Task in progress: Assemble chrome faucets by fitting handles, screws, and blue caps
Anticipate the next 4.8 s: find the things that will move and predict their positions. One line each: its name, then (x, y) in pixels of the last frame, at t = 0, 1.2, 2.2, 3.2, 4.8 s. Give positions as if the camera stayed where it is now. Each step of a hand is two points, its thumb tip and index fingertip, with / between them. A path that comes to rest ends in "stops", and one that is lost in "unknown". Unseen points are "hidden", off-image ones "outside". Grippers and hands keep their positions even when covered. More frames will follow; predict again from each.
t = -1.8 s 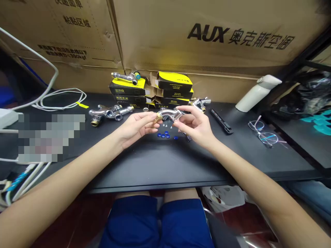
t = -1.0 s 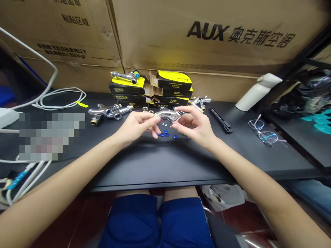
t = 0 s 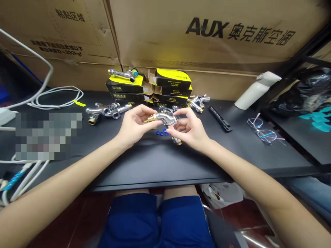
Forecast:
chrome faucet body with brass nozzle: (169, 121) (167, 122) (166, 122) (168, 122) (123, 132)
left hand: (163, 124)/(156, 116) (157, 111)/(159, 126) (158, 114)/(158, 114) (162, 121)/(159, 113) (129, 119)/(126, 123)
right hand: (168, 134)/(174, 118) (167, 134)/(170, 120) (168, 131)/(170, 118) (169, 129)/(170, 116) (170, 128)/(168, 125)

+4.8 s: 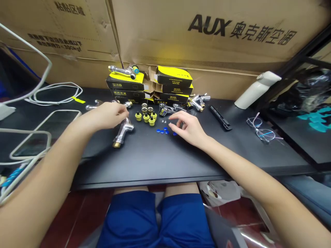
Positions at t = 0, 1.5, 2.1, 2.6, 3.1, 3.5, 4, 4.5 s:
brass valve cartridge: (139, 116) (139, 117) (131, 102) (150, 108) (153, 109) (158, 112) (165, 124) (161, 122)
chrome lever handle: (178, 108) (178, 108) (178, 109) (179, 110) (182, 112) (183, 110) (172, 118) (170, 119)
left hand: (130, 117)/(126, 121) (142, 117)/(149, 112) (136, 102)/(140, 99) (157, 113)/(152, 105) (161, 115)/(155, 105) (162, 112)/(163, 108) (172, 132)/(165, 123) (170, 131)/(162, 120)
right hand: (171, 126)/(169, 123) (172, 121)/(170, 108) (176, 117)/(174, 112) (177, 116)/(175, 110) (179, 116)/(177, 113) (182, 112)/(179, 109) (175, 115)/(171, 110) (173, 117)/(169, 113)

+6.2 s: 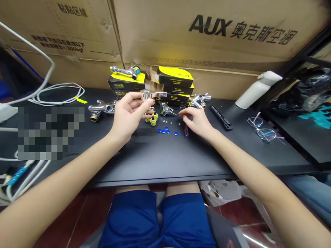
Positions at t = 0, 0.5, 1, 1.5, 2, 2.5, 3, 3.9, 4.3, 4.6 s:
chrome lever handle: (154, 96) (155, 97) (171, 120) (174, 129) (174, 129) (174, 128) (175, 127) (175, 127) (175, 125) (175, 123)
small silver screw: (179, 124) (180, 124) (178, 112) (172, 120) (171, 122) (171, 121) (170, 121) (171, 121) hidden hidden
left hand: (154, 101)/(146, 100) (155, 103)/(147, 102) (170, 127)/(165, 121) (172, 134)/(171, 129) (173, 134)/(171, 129) (174, 131)/(171, 128) (174, 131)/(172, 127) (174, 129)/(171, 128) (173, 127)/(169, 125) (173, 127)/(168, 125)
right hand: (185, 117)/(179, 116) (181, 124)/(181, 126) (182, 112)/(181, 102) (176, 120)/(174, 122) (174, 124)/(171, 119) (174, 124)/(171, 122) (174, 124)/(174, 122) (175, 122)/(178, 121) (175, 121)/(177, 118) (177, 118)/(177, 117)

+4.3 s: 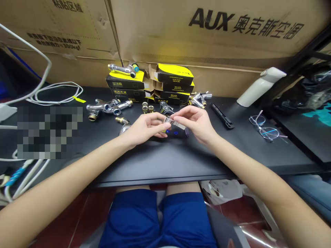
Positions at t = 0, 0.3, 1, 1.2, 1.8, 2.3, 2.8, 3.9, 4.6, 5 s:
brass valve cartridge: hidden hidden hidden hidden hidden hidden hidden hidden (155, 121) (145, 114)
chrome lever handle: (174, 124) (174, 123) (173, 119) (173, 120) (175, 123) (177, 128) (176, 127) (173, 126) (169, 122) (155, 125)
purple-handled screwdriver: (187, 132) (187, 132) (187, 131) (199, 115) (220, 93) (202, 106) (201, 109) (197, 104) (196, 111) (180, 121)
left hand: (173, 126)/(169, 124) (172, 126)/(168, 124) (171, 122)/(164, 122) (171, 123)/(165, 122) (173, 129)/(167, 125) (174, 137)/(173, 128) (173, 135)/(171, 127) (173, 131)/(168, 125) (170, 123)/(168, 119) (157, 109)/(153, 115)
right hand: (174, 120)/(177, 117) (176, 117)/(176, 116) (185, 128)/(184, 126) (195, 116)/(193, 114) (217, 88)/(213, 91) (216, 90)/(201, 105) (213, 97)/(197, 108) (215, 83)/(207, 94) (203, 94)/(202, 110) (178, 123)/(178, 122)

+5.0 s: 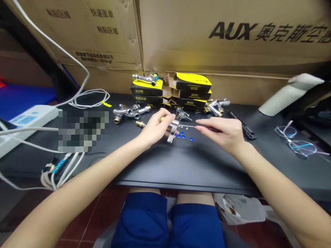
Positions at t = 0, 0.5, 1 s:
brass valve cartridge: (163, 119) (160, 117) (157, 118)
chrome lever handle: (173, 130) (170, 127) (163, 128)
purple-handled screwdriver: (199, 127) (195, 128) (189, 137)
left hand: (175, 115)/(171, 120) (179, 114)/(171, 118) (177, 123)/(168, 120)
right hand: (196, 129)/(195, 128) (195, 133)/(191, 133) (186, 137)/(190, 144)

